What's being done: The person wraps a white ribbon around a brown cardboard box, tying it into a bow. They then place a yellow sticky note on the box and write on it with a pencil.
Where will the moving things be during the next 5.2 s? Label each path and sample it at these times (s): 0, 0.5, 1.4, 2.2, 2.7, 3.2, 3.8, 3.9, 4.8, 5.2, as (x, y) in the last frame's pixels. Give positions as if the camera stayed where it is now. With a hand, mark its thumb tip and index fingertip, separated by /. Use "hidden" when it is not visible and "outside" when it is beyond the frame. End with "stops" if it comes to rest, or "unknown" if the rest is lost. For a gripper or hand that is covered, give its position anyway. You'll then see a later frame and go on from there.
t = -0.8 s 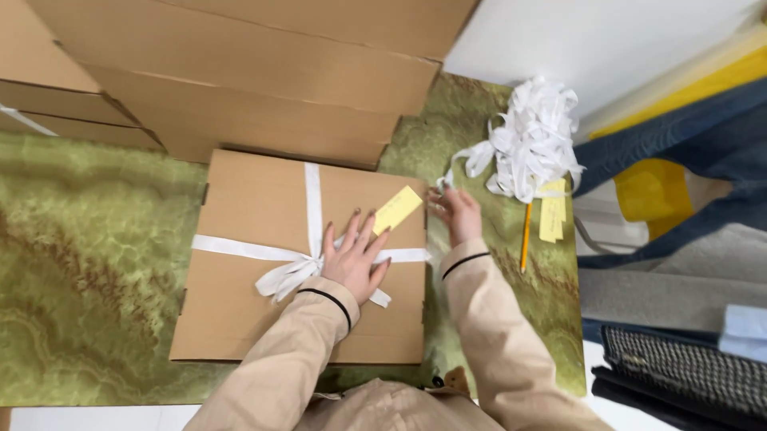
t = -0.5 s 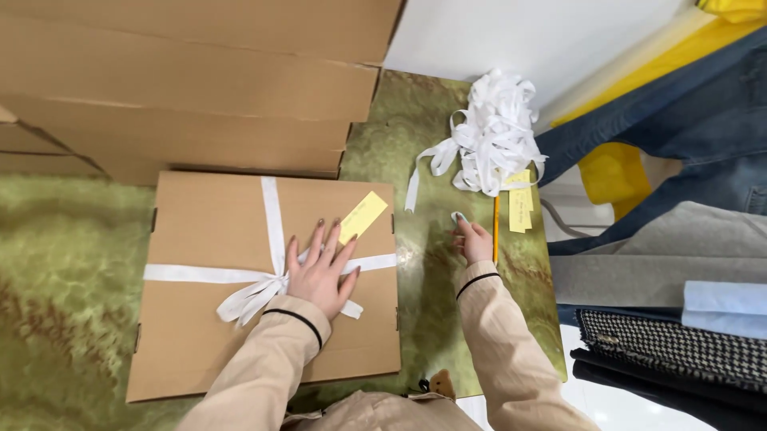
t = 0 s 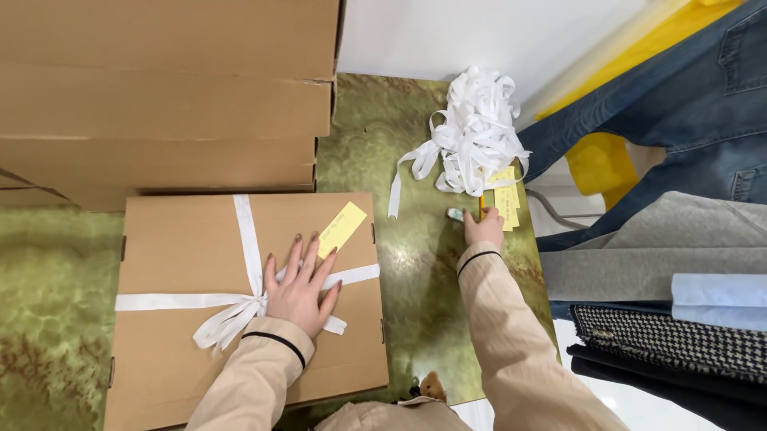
yellow pencil: (483, 213) (479, 234) (439, 217) (373, 230) (369, 230) (370, 226) (374, 228) (371, 227) (376, 224) (377, 224)
right hand: (464, 212)/(484, 213) (477, 235)/(483, 238) (425, 196)/(415, 214) (325, 220)/(328, 239) (319, 229)/(337, 243) (325, 226)/(341, 244) (324, 226)/(340, 241) (325, 225)/(342, 242) (329, 224)/(345, 241) (331, 223)/(346, 241)

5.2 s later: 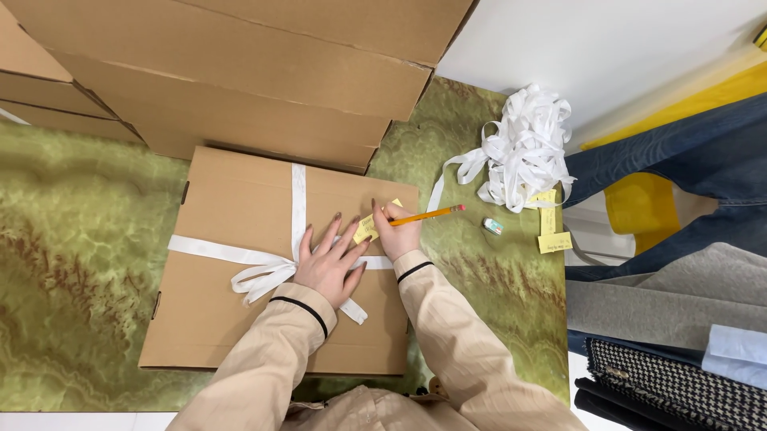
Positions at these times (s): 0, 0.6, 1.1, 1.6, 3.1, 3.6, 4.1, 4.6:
yellow pencil: (424, 215) (425, 213) (429, 215) (437, 210) (438, 215) (438, 217) (437, 214) (443, 217)
right hand: (374, 207)/(385, 228) (375, 206)/(386, 227) (378, 204)/(389, 226) (379, 202)/(389, 224) (382, 202)/(392, 221) (384, 201)/(395, 221) (390, 202)/(398, 222) (388, 195)/(407, 222)

